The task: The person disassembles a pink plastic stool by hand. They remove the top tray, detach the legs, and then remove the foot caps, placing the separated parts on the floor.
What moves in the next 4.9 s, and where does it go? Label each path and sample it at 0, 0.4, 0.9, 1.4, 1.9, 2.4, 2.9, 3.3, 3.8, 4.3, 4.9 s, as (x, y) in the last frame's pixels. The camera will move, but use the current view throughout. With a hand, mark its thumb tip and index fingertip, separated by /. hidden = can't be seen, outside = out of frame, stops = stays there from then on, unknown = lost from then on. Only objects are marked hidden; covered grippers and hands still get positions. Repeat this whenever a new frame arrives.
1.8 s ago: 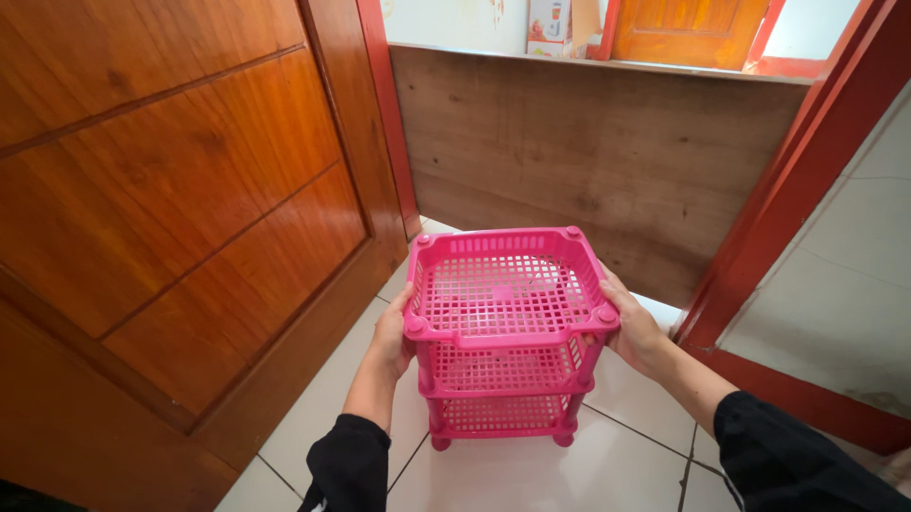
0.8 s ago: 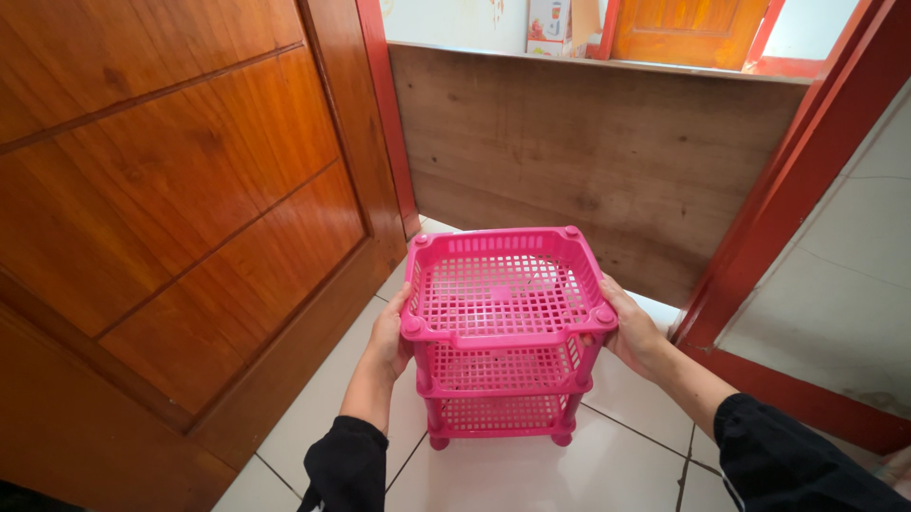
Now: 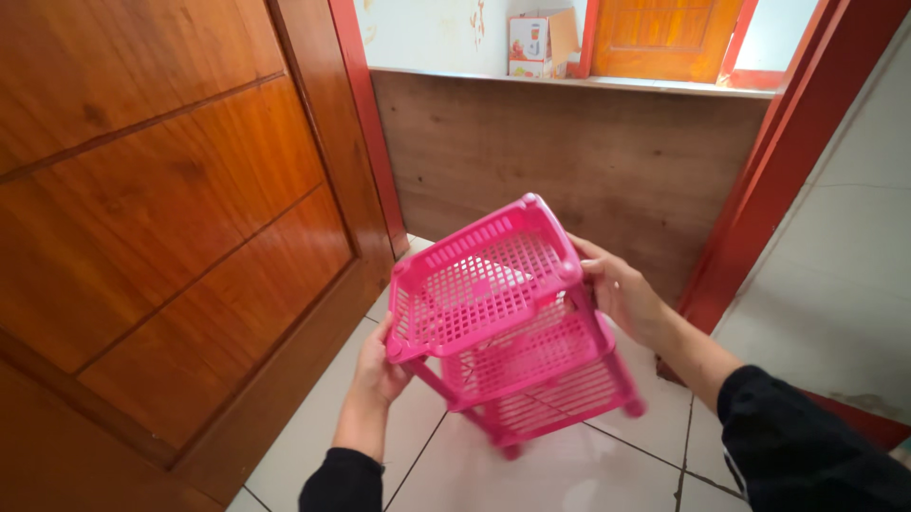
pink plastic tiered rack: (534, 363) (562, 353) (563, 354) (580, 355) (595, 365) (591, 367) (587, 370) (580, 375) (570, 367) (579, 365) (567, 354)
pink perforated tray: (481, 282) (487, 290) (479, 294) (470, 298) (479, 303) (475, 301) (463, 307) (460, 302) (460, 290) (486, 266) (453, 296)
pink plastic tube leg: hidden hidden (546, 234) (554, 236) (559, 239) (558, 241) (547, 242) (552, 246) (548, 239) (573, 233) (501, 248)
pink plastic tube leg: (431, 381) (466, 392) (462, 400) (447, 393) (455, 402) (451, 400) (449, 409) (432, 400) (424, 391) (480, 389) (479, 426)
left hand: (391, 310)/(416, 303) (411, 337)/(435, 326) (399, 342)/(380, 328) (510, 318)/(519, 272) (517, 329)/(522, 278) (513, 325)/(517, 276) (505, 325)/(511, 277) (500, 314)/(504, 274) (513, 310)/(509, 268) (487, 328)/(475, 322) (491, 312)/(496, 296)
right hand: (586, 268)/(554, 236) (572, 276)/(548, 237) (546, 294)/(543, 287) (542, 302)/(541, 301) (543, 304)/(547, 300) (541, 308)/(543, 298) (534, 305)/(534, 291) (520, 293)/(517, 292) (527, 299)/(535, 295) (566, 258)/(584, 213) (503, 346)/(509, 340)

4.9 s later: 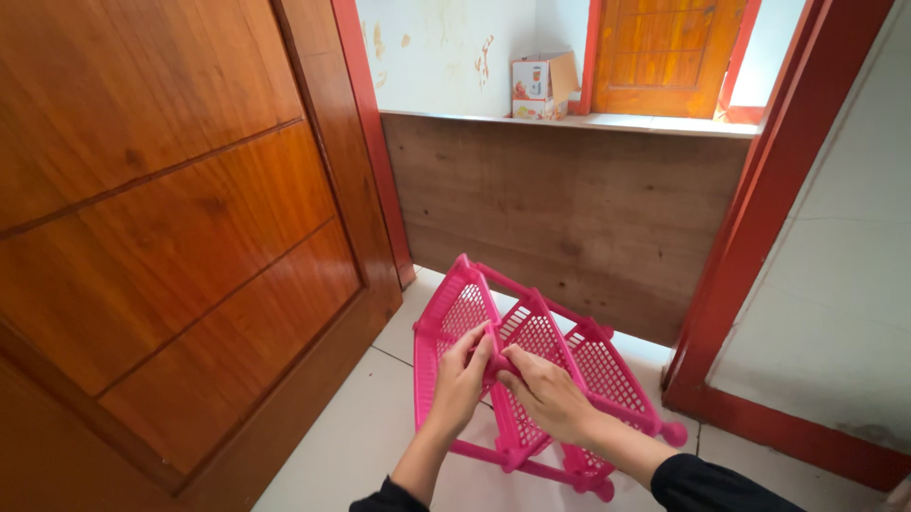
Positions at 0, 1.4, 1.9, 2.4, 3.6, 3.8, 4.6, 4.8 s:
pink plastic tiered rack: (562, 381) (572, 350) (579, 377) (605, 397) (554, 392) (544, 380) (533, 366) (537, 371)
pink perforated tray: (453, 324) (441, 343) (452, 350) (477, 380) (476, 326) (448, 347) (363, 398) (377, 463)
pink plastic tube leg: (524, 377) (518, 403) (489, 466) (514, 488) outside (547, 506) (455, 375) (470, 353)
pink plastic tube leg: (498, 279) (515, 282) (529, 358) (539, 354) (510, 485) (540, 473) (557, 330) (582, 331)
pink plastic tube leg: hidden hidden (494, 290) (515, 299) hidden hidden (528, 256) (556, 266)
pink plastic tube leg: (477, 452) hidden hidden hidden (447, 406) (439, 440) (457, 289) (479, 282)
left hand: (489, 340)/(495, 324) (479, 290)/(451, 260) (497, 373)/(490, 324) (501, 365)/(494, 320) (476, 306)/(475, 303) (445, 326)/(442, 319) (394, 411)/(389, 393) (408, 462)/(410, 455)
right hand: (501, 373)/(506, 367) (490, 417)/(492, 394) (501, 368)/(499, 346) (506, 359)/(504, 339) (534, 476)/(512, 411) (563, 462)/(542, 430) (548, 353)/(555, 344) (568, 351)/(567, 350)

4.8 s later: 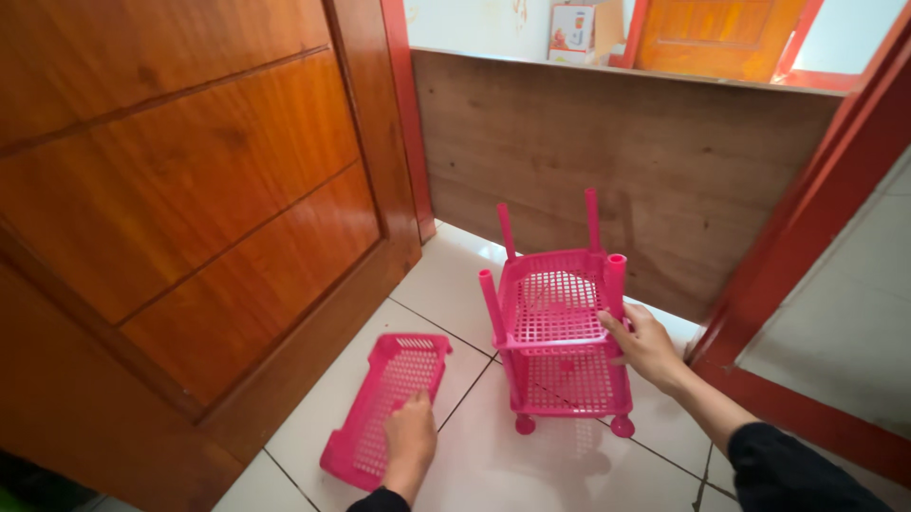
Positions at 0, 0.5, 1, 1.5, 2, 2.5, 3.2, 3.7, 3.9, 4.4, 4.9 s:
pink perforated tray: (390, 407) (397, 424) stops
pink plastic tube leg: (492, 306) (490, 323) (507, 338) (525, 341) (532, 340) (528, 340) (544, 344) (547, 327) (514, 341) (406, 439) (425, 435)
pink plastic tube leg: (615, 292) (612, 318) (632, 343) (655, 330) (646, 339) (628, 332) (631, 339) (645, 343) (635, 342) stops
pink plastic tube leg: (592, 220) (596, 234) (614, 241) (617, 243) (618, 238) (603, 234) (597, 238) (602, 244) (597, 238) stops
pink plastic tube leg: (507, 232) (507, 235) (521, 237) (525, 241) (528, 238) (519, 234) (513, 243) stops
left hand: (420, 408)/(422, 401) (466, 405)/(444, 373) (519, 364)/(515, 352) (533, 369)/(524, 363) (536, 369)/(529, 349) (539, 372)/(530, 352) (543, 385)/(539, 363) (552, 392)/(531, 359) (499, 374)/(493, 355) (412, 466)/(397, 451) (480, 424)/(467, 391)
right hand: (600, 312)/(596, 310) (598, 341)/(596, 345) (606, 366)/(630, 366) (589, 367)/(643, 382) (515, 311)/(524, 339) (511, 317)/(524, 340) (528, 318)/(539, 349) (532, 296)/(535, 321) (509, 312)/(506, 336) (479, 360)/(481, 365) (598, 292)/(587, 300)

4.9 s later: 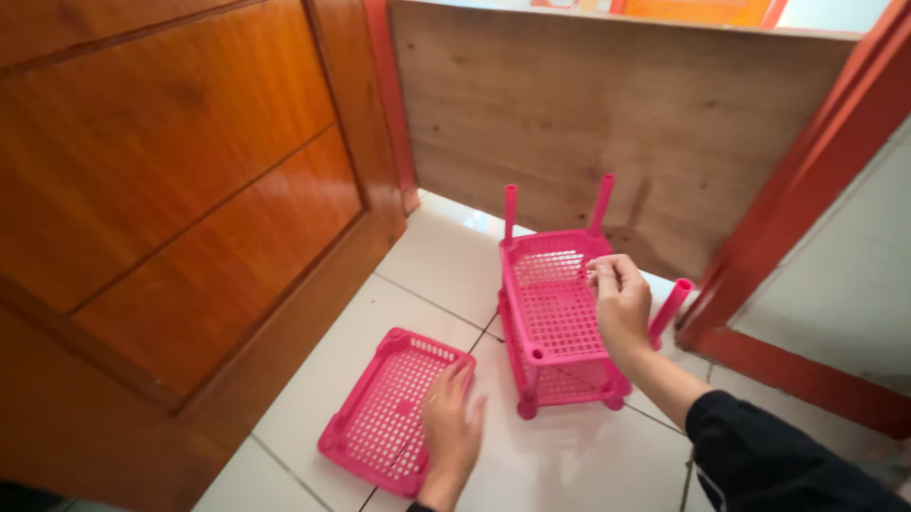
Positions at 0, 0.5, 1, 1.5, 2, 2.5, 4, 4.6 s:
pink plastic tiered rack: (564, 313) (554, 305) (551, 305) (556, 306) (565, 309) (562, 316) (555, 332) (564, 339)
pink plastic tube leg: (423, 415) (450, 410) stops
pink plastic tube leg: (669, 310) (669, 310) (627, 318) (634, 321) (643, 316) (572, 318) (407, 412) (407, 412)
pink plastic tube leg: (601, 203) (606, 202) (616, 209) (627, 215) (640, 220) (642, 220) (669, 284) (677, 304)
pink plastic tube leg: (510, 213) (511, 200) (521, 199) (531, 199) (544, 201) (543, 201) (593, 219) (617, 234)
left hand: (480, 401)/(466, 368) (541, 356)/(555, 337) (582, 360)/(595, 346) (583, 366)/(595, 351) (583, 373)/(601, 356) (544, 357)/(540, 338) (494, 330)/(463, 302) (591, 389)/(593, 361)
right hand: (601, 261)/(590, 270) (666, 268)/(640, 276) (614, 294)/(610, 325) (640, 297)/(612, 323) (624, 283)/(619, 325) (583, 274)/(569, 289) (647, 269)/(645, 286) (650, 283)/(669, 314)

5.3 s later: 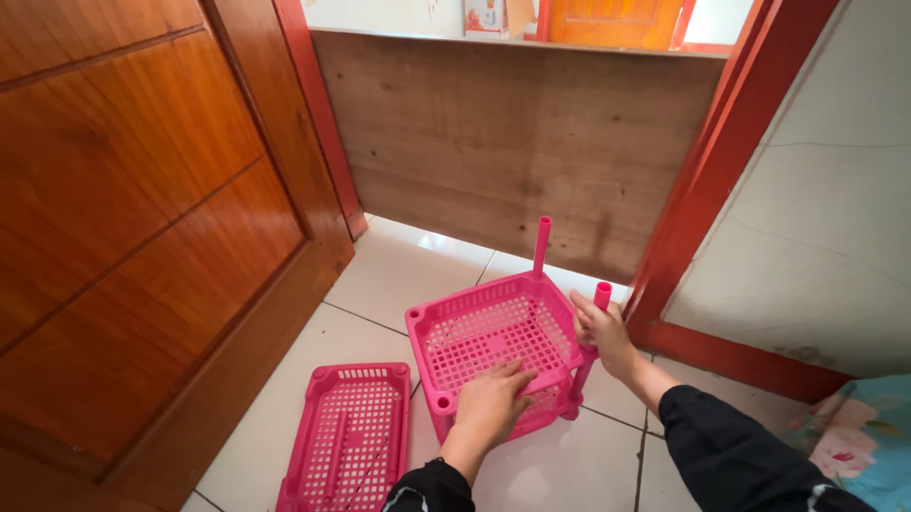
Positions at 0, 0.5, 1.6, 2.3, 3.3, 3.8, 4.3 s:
pink plastic tiered rack: (501, 353) (500, 354) (493, 360) (481, 337) (485, 348) (493, 347) (499, 351)
pink plastic tube leg: (598, 309) (603, 296) (365, 424) (361, 436) stops
pink plastic tube leg: (541, 246) (543, 248) (533, 253) (560, 261) (579, 309) (586, 318) (594, 314)
left hand: (529, 402)/(531, 372) (528, 404)/(532, 372) (373, 449)/(358, 445) (424, 373)/(374, 361) (529, 406)/(504, 384) stops
right hand: (575, 294)/(591, 323) (578, 278)/(599, 310) (537, 335)/(547, 315) (549, 353)/(553, 362) (602, 269)/(575, 304) (612, 279)/(598, 293) (602, 282)/(596, 310)

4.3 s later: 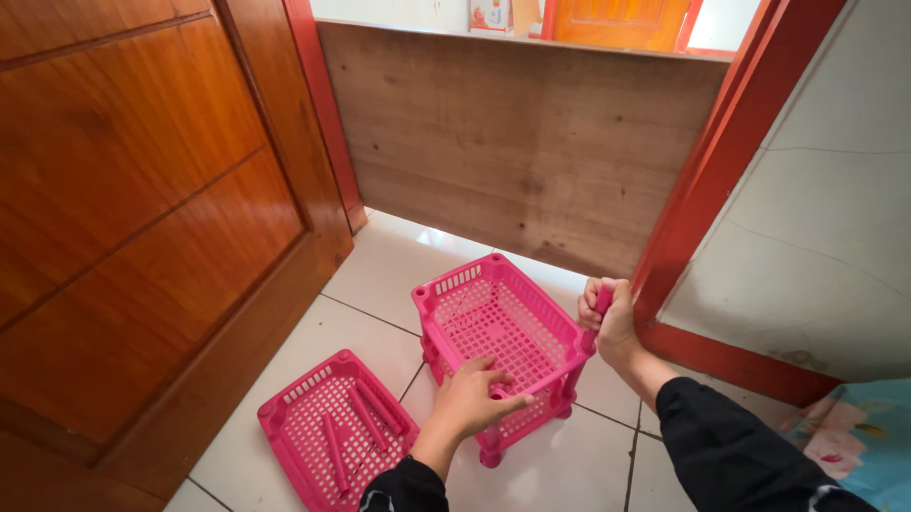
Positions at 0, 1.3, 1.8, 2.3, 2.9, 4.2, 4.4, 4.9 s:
pink plastic tiered rack: (501, 344) (498, 352) (498, 352) (498, 352) (497, 333) (507, 329) (500, 326) (494, 323)
pink plastic tube leg: (599, 309) (439, 352) (363, 444) (370, 473) stops
left hand: (530, 404)/(506, 382) (442, 372)/(448, 356) (370, 461)/(355, 456) (486, 444)/(477, 417) (490, 383)/(491, 373) (498, 375)/(498, 365) (481, 368)/(479, 358) (532, 382)/(515, 360)
right hand: (605, 279)/(598, 306) (459, 316)/(447, 327) (490, 350)/(488, 356) (497, 441)/(465, 387) (496, 384)/(485, 359) (524, 372)/(487, 332) (566, 363)/(565, 342) (505, 340)/(515, 329)

